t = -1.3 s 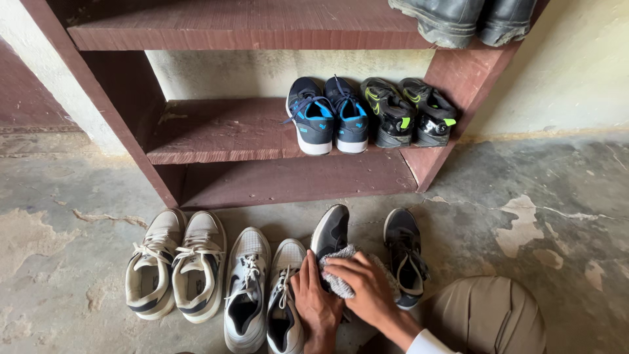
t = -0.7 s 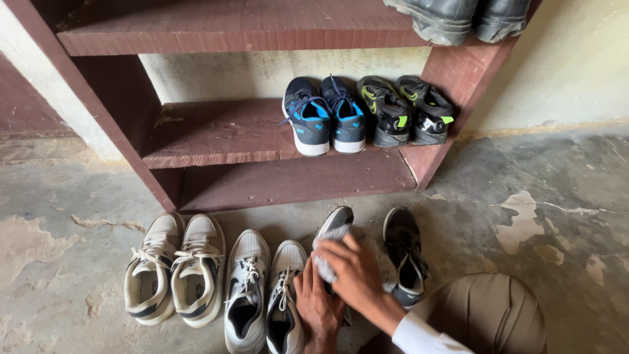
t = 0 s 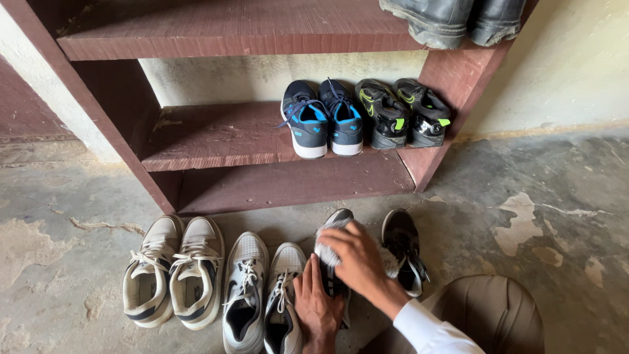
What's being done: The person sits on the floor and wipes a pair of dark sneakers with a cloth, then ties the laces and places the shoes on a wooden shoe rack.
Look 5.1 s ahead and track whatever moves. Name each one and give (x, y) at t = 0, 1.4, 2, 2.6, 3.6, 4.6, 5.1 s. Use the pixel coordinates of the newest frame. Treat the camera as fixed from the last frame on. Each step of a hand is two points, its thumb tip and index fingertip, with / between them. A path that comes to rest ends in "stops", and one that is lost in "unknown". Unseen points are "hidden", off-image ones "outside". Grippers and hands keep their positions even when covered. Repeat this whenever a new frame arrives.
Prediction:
dark sneaker with white sole: (334, 256) (327, 258) (335, 238) (313, 247) (334, 253) (319, 251) (327, 263)
grey knitted cloth: (349, 250) (388, 309) (355, 244) (383, 220) (432, 221) (361, 255) (353, 255)
left hand: (336, 299)/(311, 255) (331, 258)/(307, 237) (354, 273)/(348, 260) (314, 265)/(317, 263) (334, 272)/(320, 264) (320, 283)/(316, 279) (338, 295)/(326, 291)
right hand: (339, 255)/(321, 240) (373, 283)/(373, 286) (340, 278)/(341, 241) (392, 238)/(384, 227) (458, 234)/(479, 213) (360, 249)/(375, 223) (362, 262)/(352, 229)

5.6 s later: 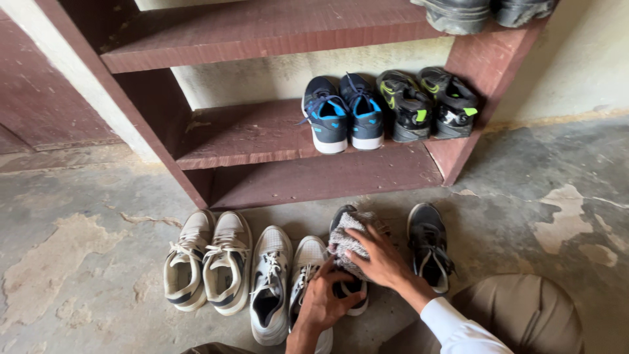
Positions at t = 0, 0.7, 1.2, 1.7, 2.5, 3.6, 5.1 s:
dark sneaker with white sole: (348, 260) (349, 260) (349, 259) (350, 259) (348, 263) (357, 261) (365, 258)
grey knitted cloth: (354, 242) (355, 240) (361, 239) (347, 237) (344, 232) (363, 262) (399, 293)
left hand: (361, 298)/(350, 280) (364, 308)/(350, 288) (360, 309)/(346, 289) (362, 307)/(347, 289) (359, 308)/(345, 289) (361, 309)/(330, 247) (342, 269)/(350, 270)
right hand: (349, 254)/(347, 228) (349, 240)/(344, 219) (355, 232)/(357, 221) (339, 252)/(337, 235) (338, 249)/(339, 215) (349, 292)/(346, 265) (379, 291)/(400, 290)

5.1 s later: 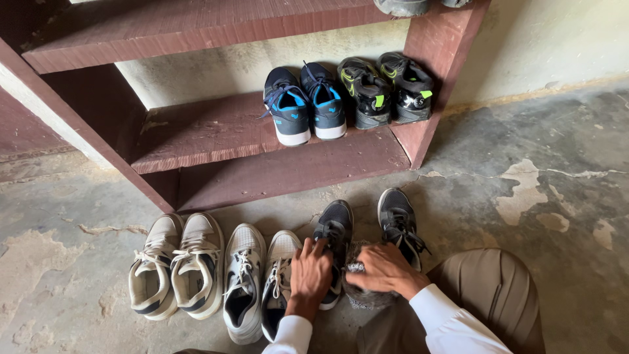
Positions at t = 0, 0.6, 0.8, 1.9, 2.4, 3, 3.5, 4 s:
dark sneaker with white sole: (333, 248) (337, 222) (340, 217) (323, 204) stops
dark sneaker with white sole: (400, 231) (400, 231) (400, 231) (397, 226) (400, 232) (385, 215) (375, 237) (388, 214)
grey knitted cloth: (368, 279) (365, 294) (365, 294) (365, 294) (368, 279) (338, 250) (349, 242) (361, 251)
left hand: (317, 260)/(325, 260) (320, 240)/(321, 222) (316, 237)/(316, 226) (313, 217)/(309, 215) (391, 297)/(366, 251) (317, 235)/(310, 231) (367, 252)/(336, 220) (368, 290)/(379, 249)
right hand: (354, 278)/(375, 275) (346, 230)/(334, 237) (349, 228)/(338, 229) (380, 252)/(405, 218) (401, 246)/(404, 224) (404, 210)/(402, 198) (384, 227)/(366, 225) (401, 220)/(397, 206)

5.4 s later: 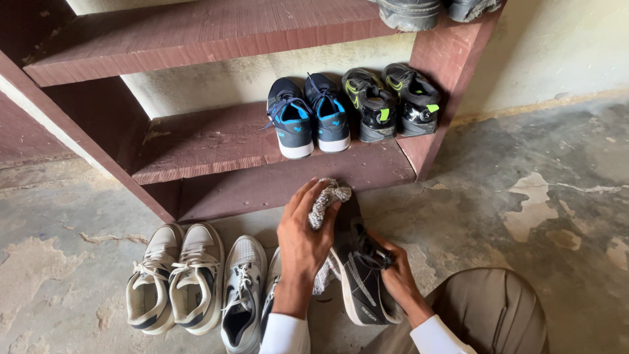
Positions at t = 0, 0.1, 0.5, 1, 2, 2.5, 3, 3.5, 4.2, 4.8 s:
dark sneaker with white sole: (362, 265) (362, 266) (369, 246) (395, 236) (366, 241) (332, 227) (332, 227) (331, 220) (337, 235) (340, 235)
grey knitted cloth: (326, 211) (325, 214) (334, 239) (337, 282) (364, 336) (346, 313) (358, 290) (335, 277) (371, 240) (372, 228)
left hand: (336, 205)/(324, 182) (332, 207)/(323, 184) (348, 241)/(341, 222) (371, 309)/(358, 284) (374, 284)/(341, 245) (328, 256)/(301, 243) (325, 259)/(311, 248) (319, 271)/(315, 263) (323, 271)/(322, 262) (324, 274)/(312, 271)
right hand: (372, 249)/(365, 232) (373, 248)/(365, 232) (387, 246)/(382, 227) (415, 236)/(410, 223) (371, 251)/(385, 240) (343, 330)/(361, 275) (363, 280)/(365, 264) (332, 282)/(323, 258) (376, 207)/(374, 192) (381, 193)/(373, 184)

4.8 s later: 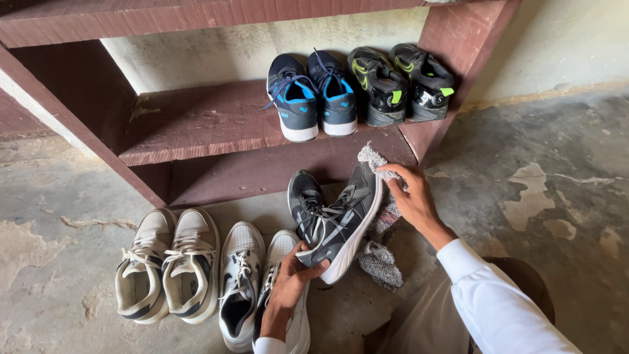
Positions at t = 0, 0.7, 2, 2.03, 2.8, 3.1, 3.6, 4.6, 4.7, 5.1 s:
dark sneaker with white sole: (344, 222) (342, 224) (350, 229) (351, 229) (349, 232) (350, 235) (367, 229) (367, 252) stops
grey knitted cloth: (383, 216) (379, 221) (388, 225) (388, 225) (384, 229) (383, 231) (409, 220) (414, 233) stops
left hand: (327, 263)/(314, 259) (326, 258)/(319, 255) (331, 262)/(326, 253) (331, 262)/(326, 253) (331, 261)/(324, 253) (334, 264)/(328, 251) (356, 286)/(345, 270) (375, 299)/(359, 284) stops
right hand: (388, 180)/(380, 170) (384, 193)/(373, 184) (391, 199)/(379, 179) (391, 199)/(379, 179) (389, 214)/(379, 204) (396, 220)/(380, 205) (427, 208)/(420, 188) (384, 238)/(368, 229) (390, 237)/(376, 228) (381, 231)/(362, 216)

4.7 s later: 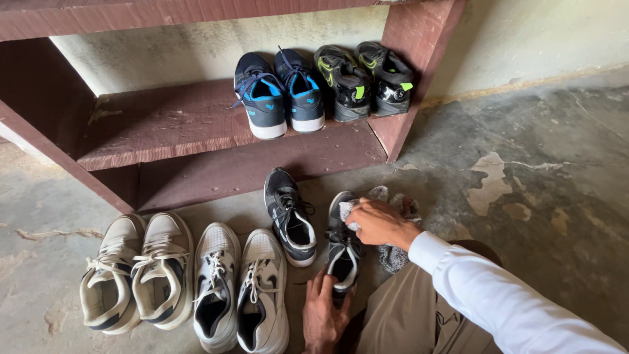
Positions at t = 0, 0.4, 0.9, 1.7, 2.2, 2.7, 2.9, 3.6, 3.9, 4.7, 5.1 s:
dark sneaker with white sole: (343, 244) (342, 243) (343, 236) (353, 209) (350, 208) (352, 207) (351, 207) (353, 209) stops
grey knitted cloth: (385, 224) (385, 223) (391, 231) (388, 230) (386, 230) (389, 231) (387, 228) (392, 230) stops
left hand: (351, 291)/(335, 278) (352, 288)/(335, 277) (350, 286)/(335, 266) (356, 254)/(346, 235) (357, 251)/(345, 239) (359, 250)/(346, 237) (359, 251)/(346, 239) (357, 255)/(346, 241) (357, 255)/(345, 238) (357, 253)/(341, 235) (358, 252)/(337, 236)
right hand: (363, 230)/(349, 222) (354, 224)/(335, 211) (391, 212)/(375, 208) (376, 205)/(354, 194) (369, 199)/(347, 187) (374, 204)/(364, 194) (362, 194)/(348, 181) (372, 197)/(362, 186) (365, 208)/(348, 192) (367, 212)/(350, 194) (377, 214)/(369, 206)

